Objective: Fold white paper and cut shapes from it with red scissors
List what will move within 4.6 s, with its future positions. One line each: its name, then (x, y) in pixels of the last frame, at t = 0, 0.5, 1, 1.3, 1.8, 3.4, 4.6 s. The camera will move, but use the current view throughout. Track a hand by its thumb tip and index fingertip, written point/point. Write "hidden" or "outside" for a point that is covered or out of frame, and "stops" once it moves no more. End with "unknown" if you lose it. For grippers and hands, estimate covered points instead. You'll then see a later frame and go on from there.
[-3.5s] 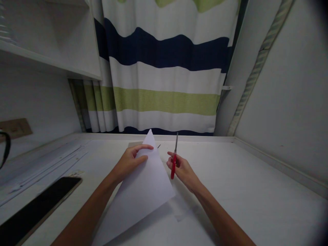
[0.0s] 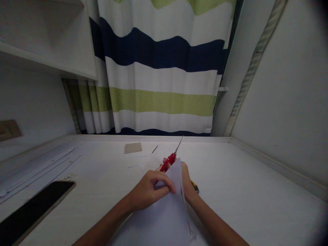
folded white paper: (161, 215) (163, 217) (160, 210) (142, 198) (137, 198) (150, 203) (150, 203)
red-handled scissors: (172, 158) (166, 156) (178, 151) (184, 149) (173, 175) hidden (171, 169)
left hand: (171, 189)/(176, 196) (173, 190)/(178, 196) (167, 181)/(172, 185) (151, 162)/(154, 162) (146, 157)/(144, 153) (156, 162)/(154, 156) (156, 164)/(157, 157)
right hand: (165, 164)/(163, 163) (166, 163)/(162, 156) unknown

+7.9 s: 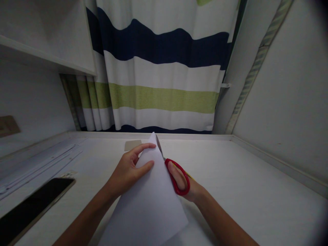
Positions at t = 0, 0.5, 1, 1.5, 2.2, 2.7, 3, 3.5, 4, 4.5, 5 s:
folded white paper: (149, 201) (149, 201) (147, 200) (146, 201) (147, 203) (147, 203) (146, 202) (145, 200) (144, 200) (142, 202) (141, 205)
red-handled scissors: (171, 167) (170, 166) (169, 169) (169, 169) (172, 173) (170, 172) (169, 171) (168, 169) (167, 169) (164, 175) (163, 181)
left hand: (154, 161)/(155, 147) (154, 160)/(154, 147) (152, 163)/(155, 147) (150, 165)/(156, 149) (150, 167)/(156, 151) (150, 165)/(156, 150) (150, 163)/(155, 149) (151, 162)/(155, 148) (151, 160)/(153, 150) (146, 152)/(141, 147) (150, 155)/(145, 149)
right hand: (168, 164)/(153, 169) (168, 162)/(150, 171) (164, 169)/(162, 178) (165, 170)/(165, 179) (168, 177)/(165, 182) (167, 173)/(162, 181) (165, 171)/(164, 181) (164, 170)/(166, 179) (163, 170)/(167, 181) (158, 178)/(160, 188) (155, 185)/(162, 192)

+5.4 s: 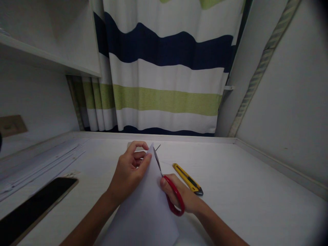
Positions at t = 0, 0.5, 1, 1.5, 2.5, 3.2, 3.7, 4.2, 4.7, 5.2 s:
folded white paper: (145, 208) (145, 209) (145, 208) (145, 208) (141, 201) (139, 202) (154, 220) (159, 220) stops
red-handled scissors: (167, 182) (166, 183) (166, 183) (166, 184) (167, 173) (168, 168) (179, 157) (175, 156) (176, 156) (176, 153)
left hand: (153, 156)/(148, 151) (154, 156)/(150, 152) (155, 156)/(149, 151) (155, 156)/(149, 150) (147, 148)/(145, 145) (149, 151)/(149, 150) (170, 187)/(171, 191) (174, 186)/(174, 191) (174, 182)/(169, 187) (173, 181)/(168, 187)
right hand: (159, 183)/(163, 194) (157, 182)/(164, 196) (159, 181)/(165, 196) (158, 182)/(164, 196) (162, 172)/(163, 183) (159, 178)/(159, 167) (169, 161)/(172, 156) (167, 162)/(170, 155) (168, 160)/(170, 152) (169, 160)/(175, 149)

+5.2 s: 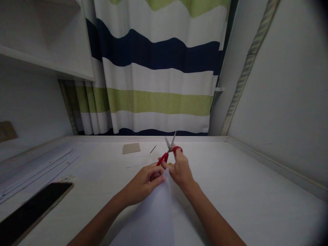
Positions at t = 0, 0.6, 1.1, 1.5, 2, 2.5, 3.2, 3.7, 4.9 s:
folded white paper: (153, 215) (162, 213) (145, 204) (142, 204) (145, 204) (154, 205) stops
red-handled scissors: (169, 152) (174, 153) (177, 173) (175, 176) (170, 177) (167, 172) stops
left hand: (166, 179)/(161, 184) (168, 175)/(168, 180) (147, 154)/(148, 154) (145, 153)/(147, 154) (146, 154)/(148, 156) (152, 158)/(155, 163) (153, 159)/(153, 168) stops
right hand: (163, 160)/(168, 149) (167, 158)/(172, 157) (178, 167)/(176, 184) (172, 170)/(171, 192) (168, 167)/(168, 193) (165, 166)/(164, 192) (165, 169)/(155, 185) (165, 168)/(158, 188) (166, 168)/(154, 184)

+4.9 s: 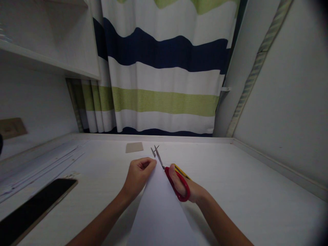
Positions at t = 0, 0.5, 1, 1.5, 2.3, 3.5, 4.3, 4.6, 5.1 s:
folded white paper: (158, 208) (158, 208) (157, 208) (147, 192) (146, 163) (149, 164) (151, 163) (155, 162) (157, 167)
red-handled scissors: (170, 174) (170, 174) (172, 168) (172, 169) (192, 154) (198, 161) (211, 173) stops
left hand: (157, 162)/(158, 170) (157, 162)/(157, 169) (158, 161)/(158, 168) (139, 148)/(140, 148) (143, 150)/(144, 149) (145, 152)/(145, 149) (145, 151)/(143, 149) (146, 152)/(147, 153) (149, 154)/(150, 154)
right hand: (170, 169)/(157, 185) (168, 169)/(159, 181) (174, 158)/(166, 174) (164, 168)/(165, 175) (185, 149)/(183, 155) (196, 163)/(201, 164) (175, 156)/(171, 164) (174, 159)/(174, 167) (177, 159)/(176, 166)

